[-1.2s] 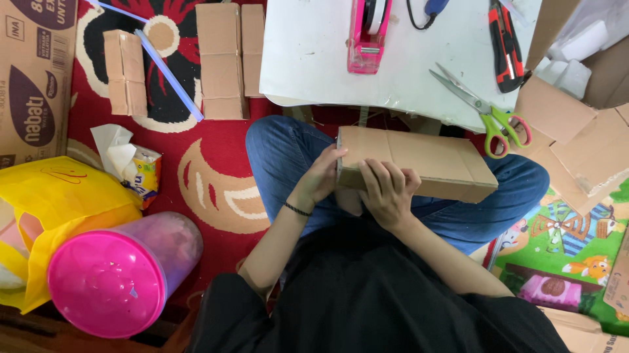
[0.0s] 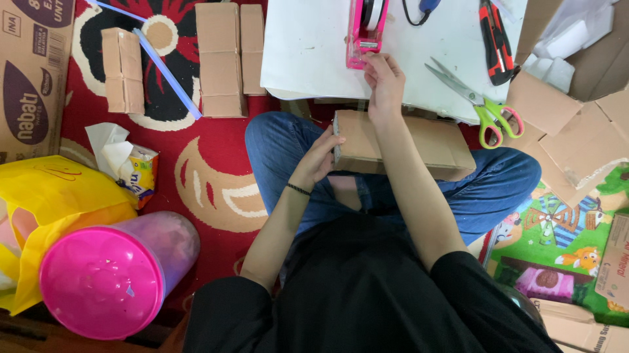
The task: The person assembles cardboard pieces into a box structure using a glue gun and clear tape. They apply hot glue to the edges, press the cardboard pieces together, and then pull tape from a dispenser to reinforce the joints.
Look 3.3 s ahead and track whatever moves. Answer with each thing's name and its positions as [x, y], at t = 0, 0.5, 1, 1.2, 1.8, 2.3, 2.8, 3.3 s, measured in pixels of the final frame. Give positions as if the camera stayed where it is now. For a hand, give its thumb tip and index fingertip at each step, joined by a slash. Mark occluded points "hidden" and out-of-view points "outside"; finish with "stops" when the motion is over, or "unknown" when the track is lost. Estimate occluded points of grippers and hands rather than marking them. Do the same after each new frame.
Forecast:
long brown cardboard box: [403, 145] [404, 146] [395, 152] [397, 151] [400, 151] [403, 153] [404, 154] [409, 158]
strip of clear tape: hidden hidden [359, 64] [361, 71] [339, 193] [369, 122] [367, 161] [372, 115]
left hand: [344, 136]/[346, 121] [344, 137]/[348, 124] [337, 149]/[333, 125] [341, 149]/[333, 125] [337, 142]/[337, 137] [348, 152]/[331, 134] [345, 150]/[346, 135] [348, 159]/[341, 136]
right hand: [366, 55]/[373, 62] [365, 56]/[369, 62] [356, 75]/[357, 72] [362, 75]/[361, 71] [346, 186]/[345, 192] [369, 109]/[372, 106] [379, 136]/[378, 140] [375, 88]/[374, 94]

